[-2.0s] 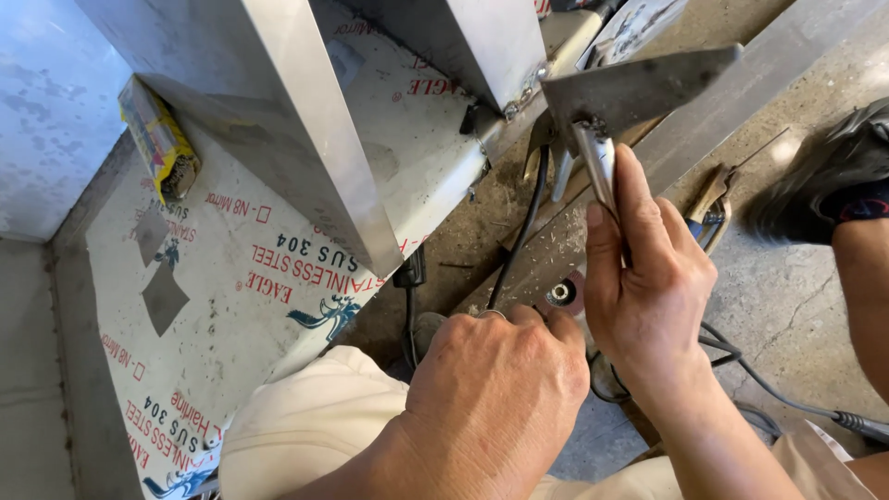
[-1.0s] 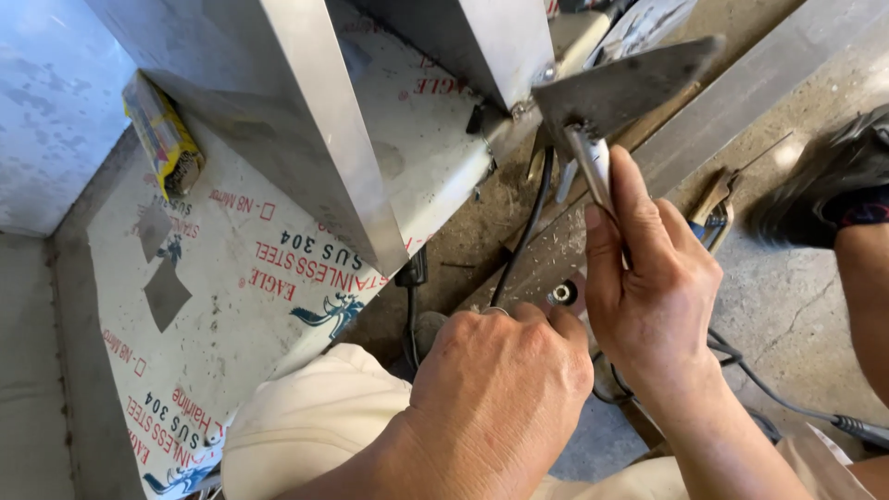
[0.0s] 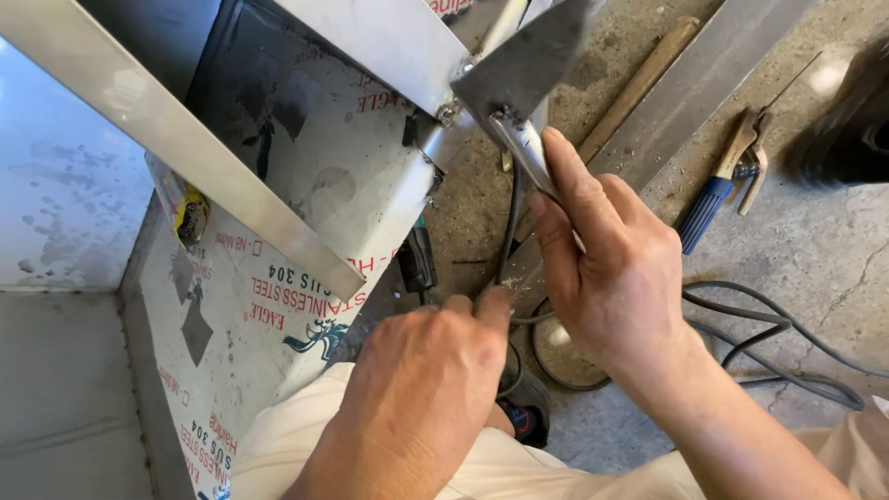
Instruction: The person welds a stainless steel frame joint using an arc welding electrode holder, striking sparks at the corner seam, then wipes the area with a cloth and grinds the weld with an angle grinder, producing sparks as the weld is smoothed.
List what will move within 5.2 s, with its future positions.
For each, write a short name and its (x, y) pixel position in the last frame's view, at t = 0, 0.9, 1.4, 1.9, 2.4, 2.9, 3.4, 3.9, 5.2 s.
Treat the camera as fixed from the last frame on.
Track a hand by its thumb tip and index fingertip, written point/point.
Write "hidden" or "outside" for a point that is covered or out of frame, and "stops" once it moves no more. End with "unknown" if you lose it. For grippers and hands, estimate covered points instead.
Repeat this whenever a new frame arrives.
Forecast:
steel chipping hammer with triangular head: (514, 117) (599, 169) (540, 212) (538, 213) (511, 237) (586, 181) (602, 160) stops
short pointed metal punch: hidden (448, 154) (445, 153) (446, 153) (450, 159) (458, 195) (486, 248) hidden hidden
blue-handled welding electrode holder: (721, 187) (721, 187) (721, 187) (721, 187) (721, 187) (721, 187) (680, 196) (717, 187) (608, 255)
left hand: (486, 365)/(485, 320) (457, 149)/(480, 140) (441, 145)/(474, 146) (442, 147)/(475, 150) (430, 143)/(474, 146) (454, 186)/(482, 193) (489, 240)/(512, 244) (533, 262)/(523, 294) (547, 293)/(524, 315)
right hand: (538, 201)/(553, 137) (594, 232)/(587, 223) (540, 255)/(544, 237) (540, 251)/(539, 240) (496, 237)/(502, 210) (587, 188)/(588, 195) (667, 206)/(714, 209) (686, 194)/(730, 190) (605, 294)/(598, 299)

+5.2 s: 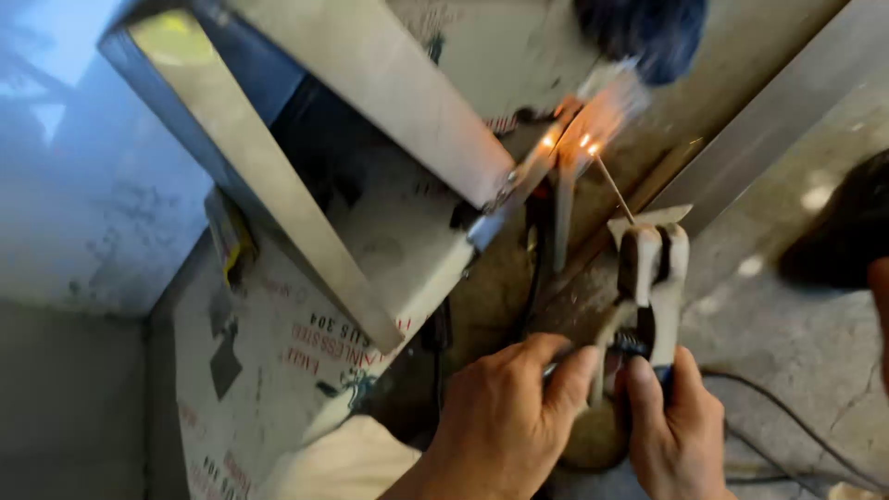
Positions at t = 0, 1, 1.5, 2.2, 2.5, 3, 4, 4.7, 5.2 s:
blue-handled welding electrode holder: (653, 326) (584, 340) (586, 335) (576, 343) (575, 343) (576, 336) (570, 342) (746, 249) (735, 251)
left hand: (584, 350)/(559, 369) (562, 371)/(530, 396) (558, 383)/(530, 389) (557, 379)/(522, 395) (559, 375)/(523, 392) (552, 375)/(519, 385) (552, 381)/(529, 374) (555, 379)/(529, 380) (534, 370)/(530, 357)
right hand: (636, 357)/(628, 360) (583, 385)/(583, 370) (582, 385)/(572, 371) (577, 392)/(579, 366) (573, 390)/(576, 366) (577, 391)/(571, 371) (569, 394)/(566, 376) (727, 269)/(761, 275) (701, 265)/(744, 258)

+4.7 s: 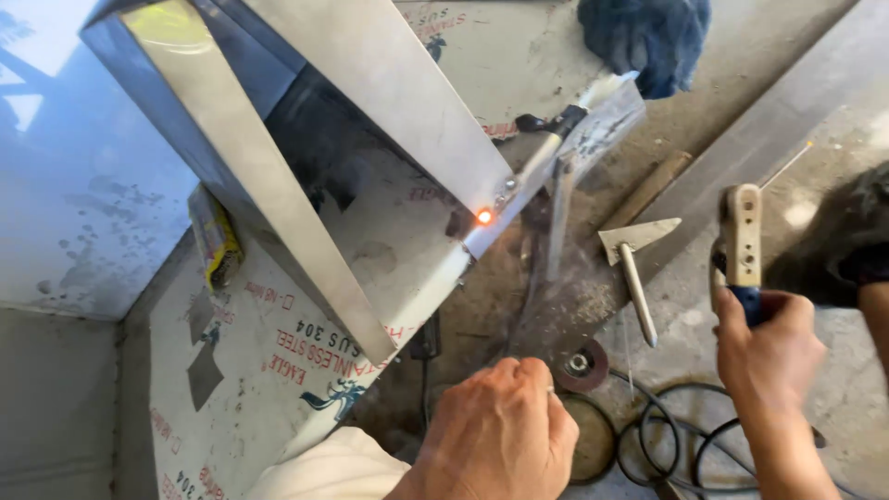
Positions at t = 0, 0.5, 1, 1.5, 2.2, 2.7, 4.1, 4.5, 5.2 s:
blue-handled welding electrode holder: (742, 275) (731, 274) (667, 301) stops
dark blue cloth: (643, 39) (643, 39) (556, 150) (485, 240) (480, 225) (481, 223) (491, 232) (706, 16) (647, 32)
left hand: (555, 405)/(528, 405) (533, 396)/(529, 382) (542, 409)/(535, 398) (539, 403)/(533, 398) (544, 412)/(538, 395) (546, 416)/(540, 389) (547, 412)/(542, 387) (550, 402)/(540, 389) (536, 395)/(532, 389)
right hand: (722, 292)/(756, 299) (696, 286)/(738, 280) unknown

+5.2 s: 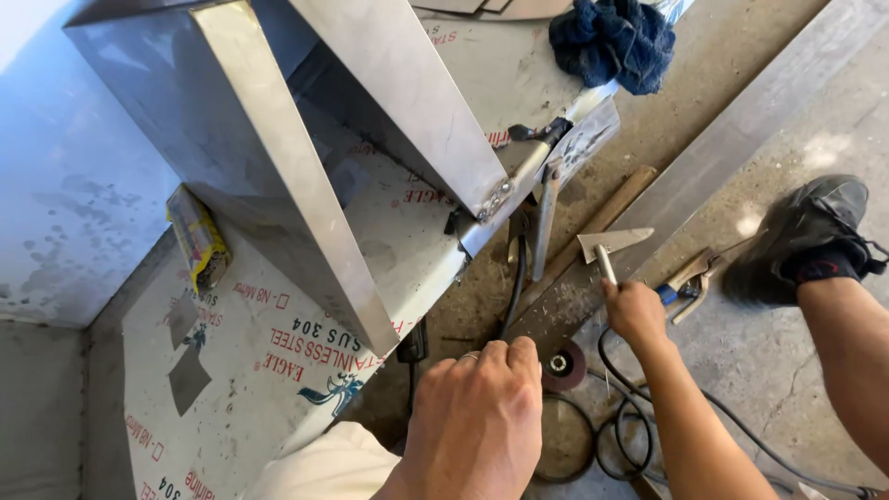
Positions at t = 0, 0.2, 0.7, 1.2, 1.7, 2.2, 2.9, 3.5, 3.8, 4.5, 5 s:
steel chipping hammer with triangular head: (603, 254) (633, 242) (530, 236) (529, 236) (670, 229) (663, 225) (642, 206) stops
short pointed metal punch: hidden hidden hidden hidden hidden (605, 249) (623, 231) stops
teal angle grinder: (413, 342) (413, 342) (413, 342) (413, 342) (413, 342) (413, 342) (413, 342) hidden hidden (460, 421) outside
left hand: (521, 379)/(517, 374) (522, 378)/(519, 378) (520, 368)/(516, 373) (514, 361)/(511, 367) (518, 334)/(510, 345) (617, 260)/(606, 250) (619, 269)/(607, 266) (429, 295)/(418, 290) (418, 299)/(397, 289) (483, 422)/(471, 437) outside
right hand: (606, 278)/(621, 299) (617, 278)/(612, 291) (551, 303)/(560, 255) (543, 299)/(552, 256) (646, 273)/(655, 280) (640, 256)/(644, 262) (675, 248)/(684, 245) (574, 235)/(571, 234) (498, 257)/(503, 229) (576, 349)/(584, 349) (684, 498)/(550, 406)

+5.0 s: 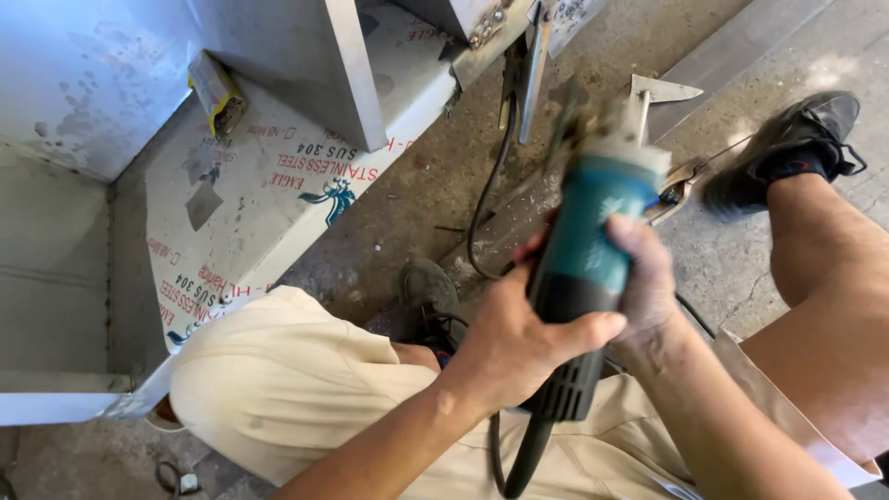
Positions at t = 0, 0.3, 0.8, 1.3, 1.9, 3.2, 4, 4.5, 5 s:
teal angle grinder: (594, 229) (695, 105) (637, 118) (596, 119) (552, 100) (574, 125) (559, 108) (552, 90) (554, 84)
left hand: (608, 319)/(578, 273) (672, 253)/(629, 215) (515, 151)/(484, 91) (573, 167)/(552, 177) (553, 138)/(572, 160) (560, 151)/(535, 186) (567, 142)/(572, 162) (562, 132)/(573, 152) (565, 131)/(573, 149)
right hand: (633, 223)/(535, 208) (685, 116)/(662, 88) (622, 149)/(632, 140) (616, 146)/(605, 162) (576, 166)/(568, 183) (594, 156)/(577, 176) (602, 160)/(583, 186) (584, 162)/(570, 185) (588, 163)/(571, 186)

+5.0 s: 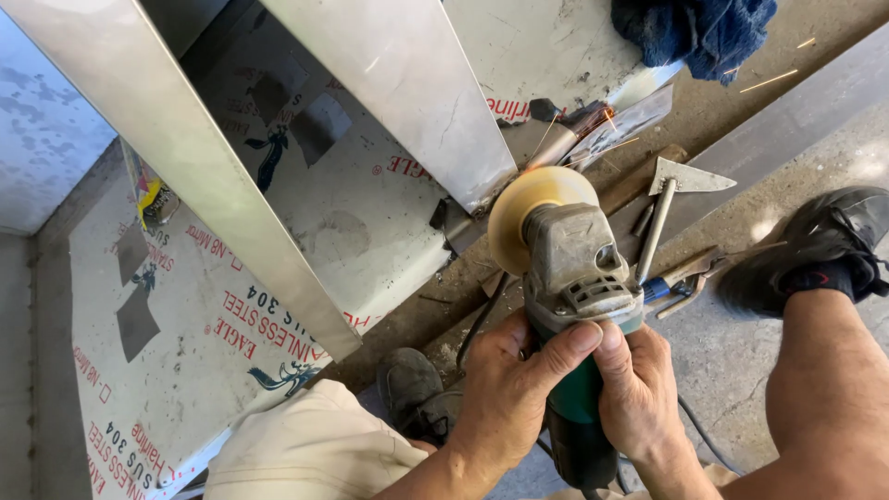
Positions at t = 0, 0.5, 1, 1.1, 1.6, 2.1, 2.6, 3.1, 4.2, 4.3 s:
left hand: (583, 330)/(588, 317) (587, 327)/(588, 317) (588, 328)/(591, 318) (584, 326)/(589, 318) (570, 326)/(587, 314) (560, 319)/(581, 313) stops
right hand: (605, 327)/(576, 322) (607, 327)/(575, 316) (606, 325)/(573, 318) (604, 324)/(572, 315) (589, 336)/(580, 311) (585, 331)/(574, 315) (588, 332)/(575, 318) (588, 328)/(576, 314) (586, 333)/(571, 318) (587, 336)/(570, 319)

